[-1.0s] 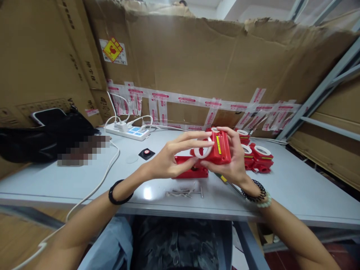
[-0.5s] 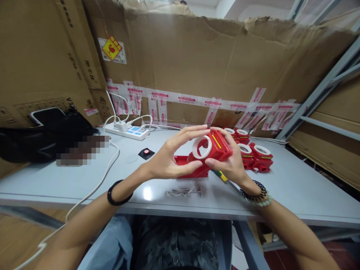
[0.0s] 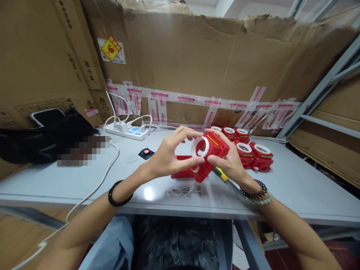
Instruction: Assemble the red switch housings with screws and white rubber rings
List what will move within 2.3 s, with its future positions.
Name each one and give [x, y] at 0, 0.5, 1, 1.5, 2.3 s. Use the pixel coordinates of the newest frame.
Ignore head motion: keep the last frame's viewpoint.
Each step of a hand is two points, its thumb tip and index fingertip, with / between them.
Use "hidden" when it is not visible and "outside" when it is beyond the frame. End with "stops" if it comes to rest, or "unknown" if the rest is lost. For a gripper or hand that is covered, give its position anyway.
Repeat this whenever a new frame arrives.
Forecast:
red switch housing with white ring: [209, 154] [207, 161] [209, 162] [210, 162] [223, 162]
left hand: [201, 160]/[205, 134] [198, 165]/[212, 150] [200, 162]/[214, 145] [200, 166]/[211, 140] [206, 168]/[219, 165]
right hand: [205, 156]/[206, 131] [208, 147]/[199, 139] [213, 140]/[202, 141] [212, 139]/[201, 145] [216, 136]/[204, 146]

